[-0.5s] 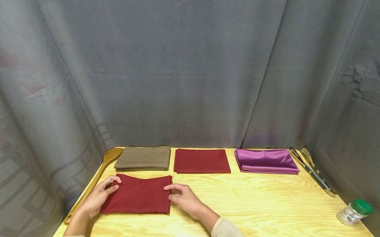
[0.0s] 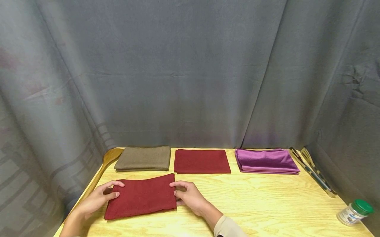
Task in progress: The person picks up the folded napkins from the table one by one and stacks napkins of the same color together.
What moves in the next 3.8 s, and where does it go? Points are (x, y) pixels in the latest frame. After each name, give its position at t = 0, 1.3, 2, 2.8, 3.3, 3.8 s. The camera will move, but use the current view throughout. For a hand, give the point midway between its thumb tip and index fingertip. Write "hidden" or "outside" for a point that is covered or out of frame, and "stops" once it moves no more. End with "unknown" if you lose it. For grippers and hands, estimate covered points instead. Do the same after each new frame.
dark red folded napkin: (142, 197) (143, 198) (157, 185) (190, 166) (202, 158) (203, 156)
left hand: (122, 192) (118, 194) (129, 183) (164, 166) (178, 156) (181, 153)
right hand: (172, 192) (173, 193) (186, 178) (221, 162) (232, 157) (231, 155)

